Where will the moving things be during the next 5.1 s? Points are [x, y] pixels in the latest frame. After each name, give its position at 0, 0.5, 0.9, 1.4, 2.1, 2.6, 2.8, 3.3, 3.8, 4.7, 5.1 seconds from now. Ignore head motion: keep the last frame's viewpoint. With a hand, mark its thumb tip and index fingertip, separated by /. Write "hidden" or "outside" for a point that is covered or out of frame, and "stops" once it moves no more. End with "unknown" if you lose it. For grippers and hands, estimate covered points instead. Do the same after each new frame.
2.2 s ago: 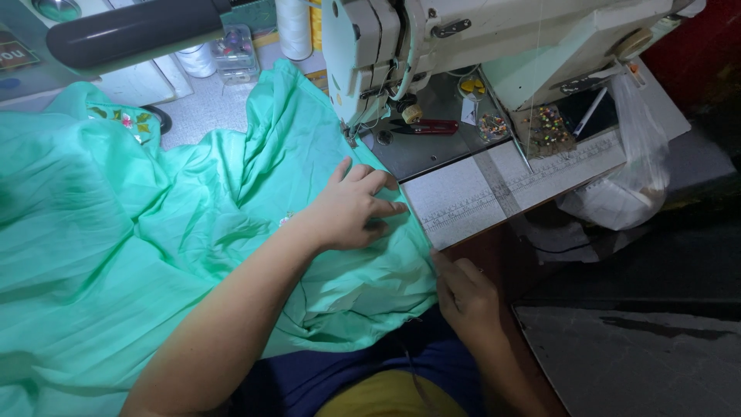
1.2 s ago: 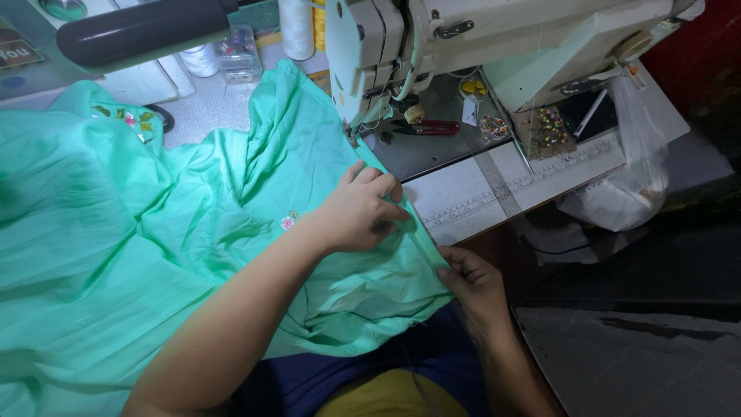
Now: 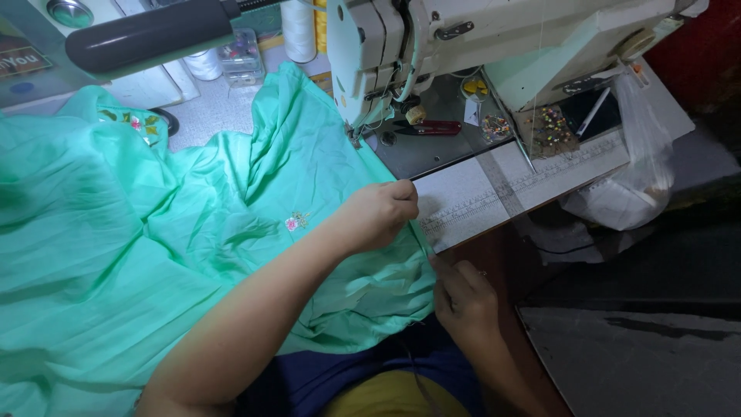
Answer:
left hand: [395, 214]/[406, 219] [396, 222]/[403, 224] [395, 230]/[397, 230] [395, 249]/[400, 230] [411, 245]/[408, 222] [420, 253]/[407, 227] [425, 257]/[414, 222] [426, 263]/[412, 222] [424, 261]/[414, 220] [390, 265]/[400, 235] [388, 260]/[399, 233]
right hand: [446, 274]/[431, 258] [446, 276]/[429, 258] [446, 278]/[429, 259] [439, 263]/[428, 262] [432, 268]/[421, 265] [437, 262]/[428, 252] [414, 213]/[417, 195] [378, 165]/[369, 162] [396, 169]/[381, 167] [413, 265]/[406, 243] [411, 253]/[405, 249]

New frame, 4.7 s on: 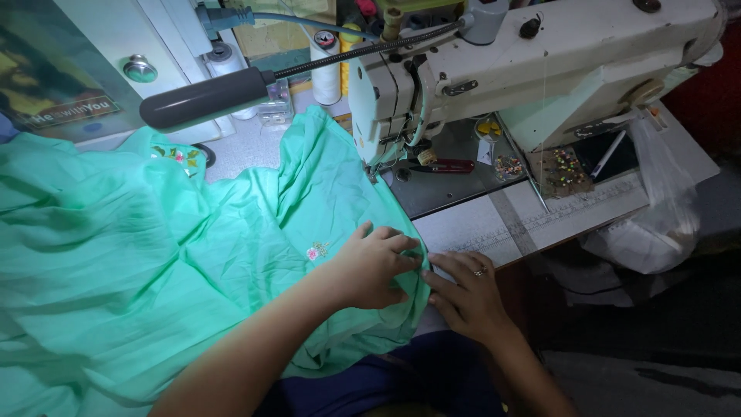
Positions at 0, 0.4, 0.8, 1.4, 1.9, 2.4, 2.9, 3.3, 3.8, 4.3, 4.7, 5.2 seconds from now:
left hand: [404, 295]/[415, 266] [402, 290]/[414, 264] [398, 286]/[414, 263] [392, 283]/[413, 268] [394, 287]/[419, 269] [412, 279]/[426, 265] [419, 263]/[433, 260] [426, 257]/[431, 257] [435, 252]/[436, 248] [439, 252]/[438, 246] stops
right hand: [427, 297]/[420, 275] [424, 285]/[419, 280] [434, 284]/[422, 266] [445, 273]/[437, 271] [452, 281]/[451, 270] [428, 311]/[447, 299] [469, 305]/[467, 293] [476, 298]/[472, 296] [474, 287]/[474, 278] [460, 288]/[469, 284] [458, 295]/[469, 290] [469, 286]/[471, 285]

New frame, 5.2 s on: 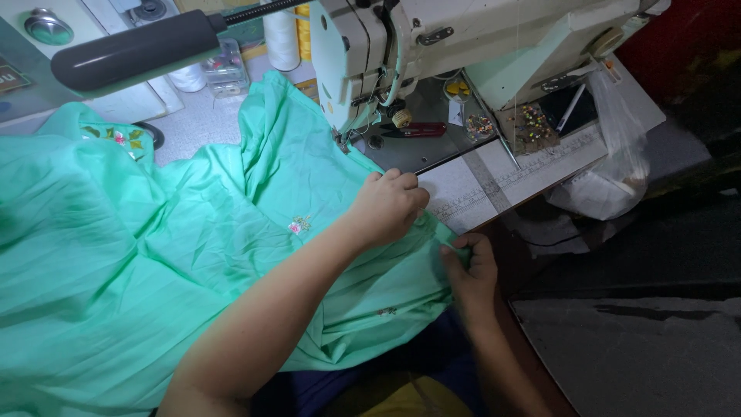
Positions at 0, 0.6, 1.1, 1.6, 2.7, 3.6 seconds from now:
left hand: [418, 213]/[420, 206] [418, 212]/[420, 205] [417, 210]/[419, 203] [416, 200]/[419, 201] [403, 206]/[414, 212] [429, 266]/[416, 233]
right hand: [452, 245]/[453, 244] [463, 241]/[458, 237] [458, 240]/[451, 243] [454, 240]/[453, 234] [451, 246]/[442, 234] [463, 253]/[443, 244]

